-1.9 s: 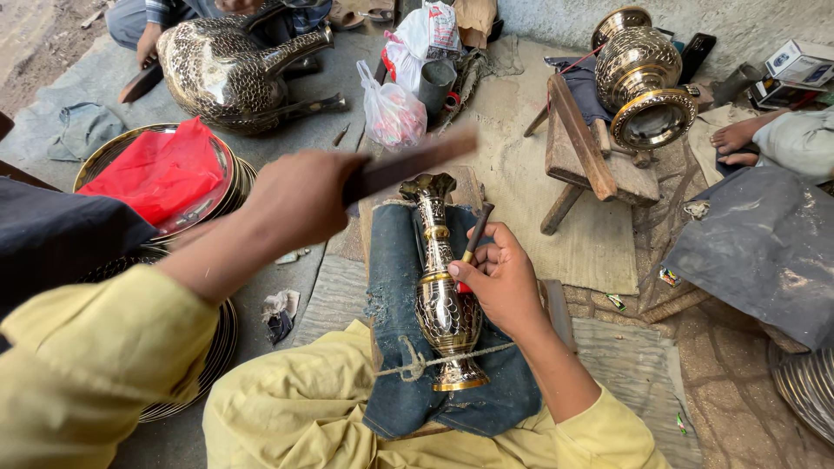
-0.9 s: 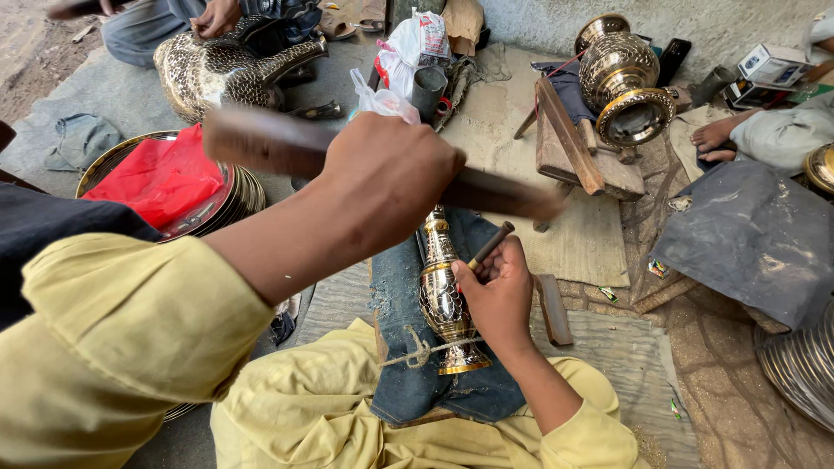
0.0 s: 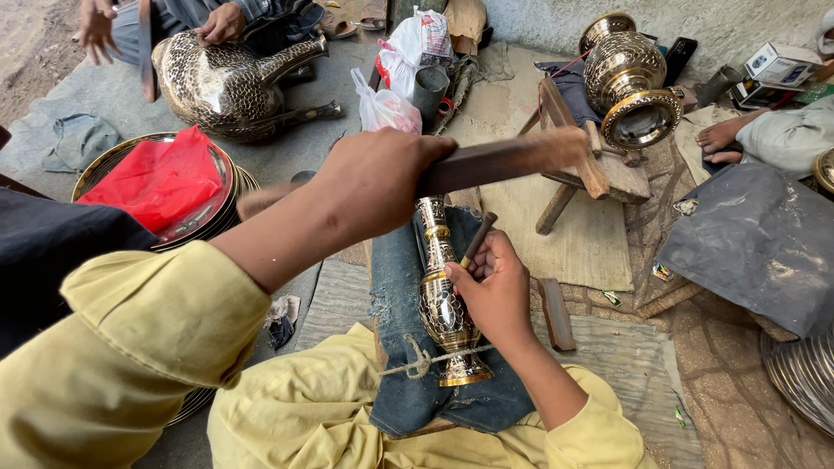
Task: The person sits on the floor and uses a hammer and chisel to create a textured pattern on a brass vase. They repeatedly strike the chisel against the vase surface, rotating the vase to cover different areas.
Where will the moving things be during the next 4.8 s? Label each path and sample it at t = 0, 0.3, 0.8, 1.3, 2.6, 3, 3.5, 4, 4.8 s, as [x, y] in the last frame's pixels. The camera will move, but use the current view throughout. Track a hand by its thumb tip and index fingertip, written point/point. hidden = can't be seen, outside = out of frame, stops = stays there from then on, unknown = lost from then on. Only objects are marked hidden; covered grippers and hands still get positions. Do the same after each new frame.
flat wooden mallet stick: [417, 175] [308, 203] [312, 250] [311, 323] [307, 225] [311, 264] [323, 272] [288, 307] [450, 146]
small chisel with red band: [474, 245] [454, 238] [417, 246] [399, 276] [446, 245] [434, 243] [436, 254] [455, 233] [494, 241]
left hand: [408, 182]/[447, 168] [337, 200]/[375, 175] [319, 285]/[313, 225] [317, 335]/[296, 283] [313, 242]/[333, 187] [320, 275]/[326, 217] [326, 296]/[317, 239] [292, 303]/[324, 258] [465, 166]/[463, 158]
right hand: [448, 266]/[468, 255] [439, 265]/[447, 250] [428, 280]/[420, 253] [422, 298]/[400, 275] [439, 268]/[435, 242] [440, 274]/[425, 249] [447, 278]/[430, 257] [453, 266]/[440, 229] [470, 255]/[489, 240]

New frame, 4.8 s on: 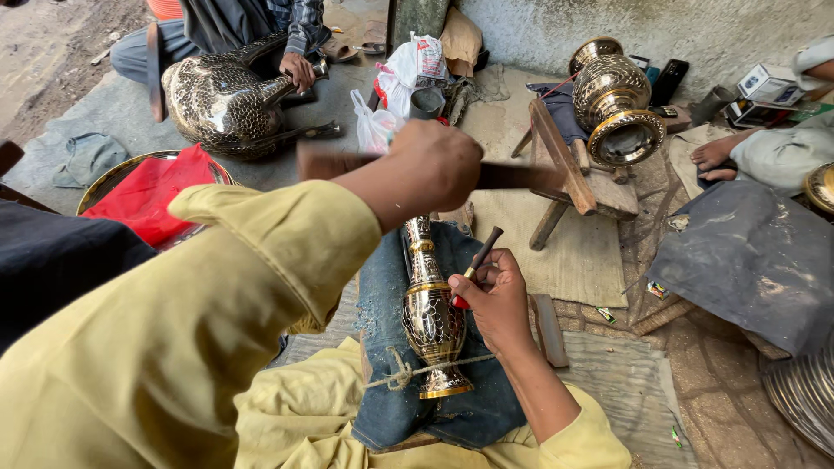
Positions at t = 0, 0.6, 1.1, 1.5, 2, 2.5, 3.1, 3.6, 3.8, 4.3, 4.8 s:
flat wooden mallet stick: [430, 171] [402, 249] [334, 220] [365, 195] [355, 207] [393, 209] [376, 195] [299, 251] [288, 279] [315, 290] [306, 302]
small chisel with red band: [477, 263] [460, 256] [448, 257] [456, 255] [463, 261] [484, 285] [460, 262] [438, 263] [431, 266] [445, 254] [438, 258]
left hand: [445, 190]/[444, 182] [402, 299]/[404, 250] [330, 248]/[350, 208] [351, 216]/[378, 197] [371, 206]/[392, 193] [443, 226]/[447, 218] [368, 210]/[397, 175] [306, 258]/[339, 219] [296, 287]/[322, 232] [320, 316]/[314, 261] [308, 312]/[332, 282]
right hand: [453, 277]/[473, 262] [442, 280]/[450, 249] [435, 284]/[439, 257] [439, 280]/[447, 253] [442, 283]/[456, 258] [452, 289]/[477, 287] [439, 284]/[452, 266] [428, 290]/[429, 269] [426, 292]/[424, 271] [435, 279]/[434, 257] [432, 286]/[425, 246]

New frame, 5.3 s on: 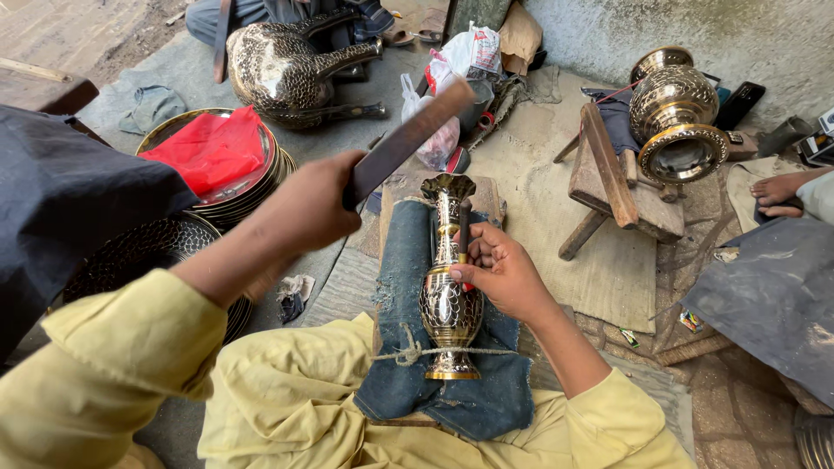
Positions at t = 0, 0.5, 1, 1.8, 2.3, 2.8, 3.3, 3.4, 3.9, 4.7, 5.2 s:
flat wooden mallet stick: [354, 185] [336, 244] [323, 295] [411, 171] [441, 166] [457, 165] [364, 213] [327, 227] [364, 200] [388, 191] [383, 205]
small chisel with red band: [464, 242] [451, 250] [451, 260] [491, 250] [508, 262] [513, 270] [483, 253] [473, 254] [479, 258] [498, 266] [493, 269]
left hand: [355, 216]/[373, 166] [318, 277]/[335, 224] [316, 312]/[329, 261] [399, 189]/[422, 170] [482, 193]/[478, 187] [482, 193]/[491, 187] [359, 227]/[390, 179] [330, 259]/[339, 194] [355, 214]/[391, 174] [408, 194]/[436, 181] [375, 216]/[422, 176]
right hand: [451, 271]/[454, 244] [448, 280]/[439, 250] [453, 286]/[444, 262] [469, 271]/[486, 242] [481, 273]/[503, 260] [485, 275]/[511, 265] [465, 280]/[471, 240] [459, 282]/[461, 245] [459, 280]/[469, 252] [470, 281]/[489, 262] [466, 285]/[483, 263]

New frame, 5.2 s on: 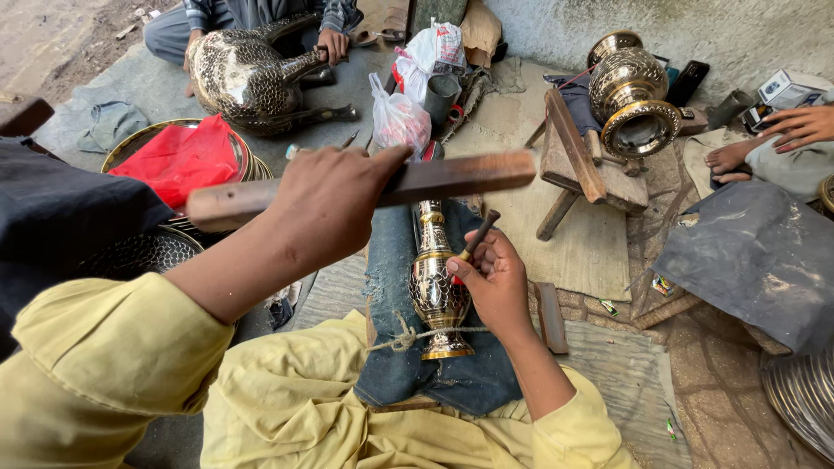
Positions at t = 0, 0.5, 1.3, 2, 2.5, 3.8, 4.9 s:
flat wooden mallet stick: [362, 188] [324, 193] [309, 272] [284, 376] [297, 367] [298, 288] [421, 197]
small chisel with red band: [474, 244] [447, 233] [429, 251] hidden hidden [463, 258] [494, 270]
left hand: [356, 199]/[397, 156] [330, 197]/[362, 156] [304, 286]/[320, 235] [286, 399]/[291, 350] [290, 396]/[296, 348] [305, 290]/[340, 240] [449, 207]/[456, 195]
right hand: [450, 262]/[464, 239] [435, 260]/[438, 234] [428, 276]/[420, 248] outside unknown

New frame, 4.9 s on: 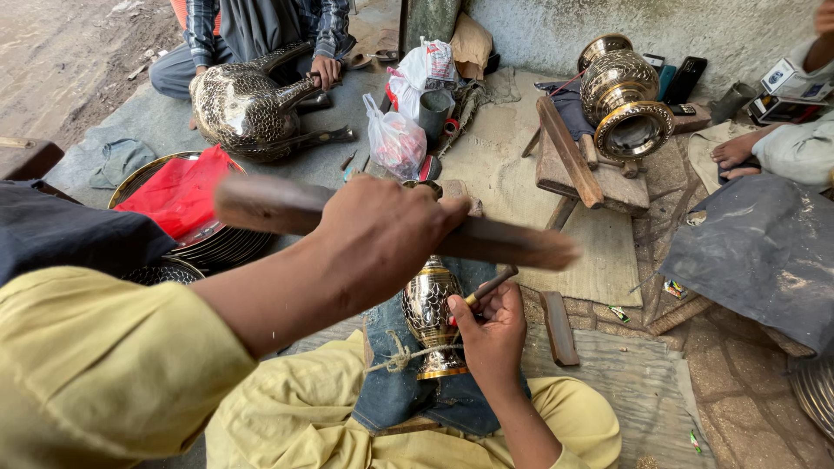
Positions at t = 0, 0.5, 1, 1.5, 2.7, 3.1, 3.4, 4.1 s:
flat wooden mallet stick: [395, 225] [482, 221] [390, 220] [301, 255] [318, 247] [360, 209] [313, 235] [350, 224]
small chisel with red band: [483, 292] [495, 309] [476, 283] [454, 278] [442, 265] [467, 271] [472, 273] [451, 268]
left hand: [423, 233]/[430, 221] [489, 230]/[491, 220] [417, 217]/[427, 206] [325, 257]/[343, 242] [309, 259]/[342, 208] [370, 210]/[395, 198] [356, 229]/[360, 227] [341, 234]/[373, 204]
right hand: [453, 299]/[475, 296] [463, 306]/[486, 305] [447, 295]/[465, 287] [439, 300]/[450, 283] [431, 291]/[433, 271] [441, 287]/[456, 272] [445, 285]/[463, 273] [435, 292]/[440, 271]

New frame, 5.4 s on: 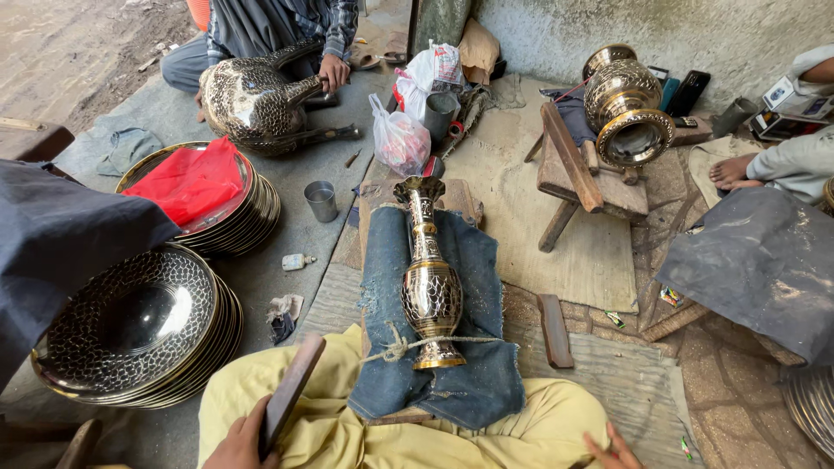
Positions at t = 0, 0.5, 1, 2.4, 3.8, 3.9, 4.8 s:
flat wooden mallet stick: [274, 419] [293, 415] [286, 417] [333, 180] [276, 261] [270, 260] [300, 272]
small chisel with red band: hidden hidden [568, 421] [446, 246] [442, 247] [441, 248] [451, 245]
left hand: [281, 451]/[269, 384] [292, 449]/[290, 387] [296, 436]/[284, 380] [344, 209]/[351, 140] [291, 257]/[335, 220] [293, 258]/[328, 222] [303, 272]/[339, 241]
right hand: [596, 433]/[601, 423] [560, 421]/[566, 414] [553, 393]/[553, 380] [437, 275]/[436, 241] [437, 274]/[431, 249] [438, 274]/[431, 249] [432, 263]/[445, 240]

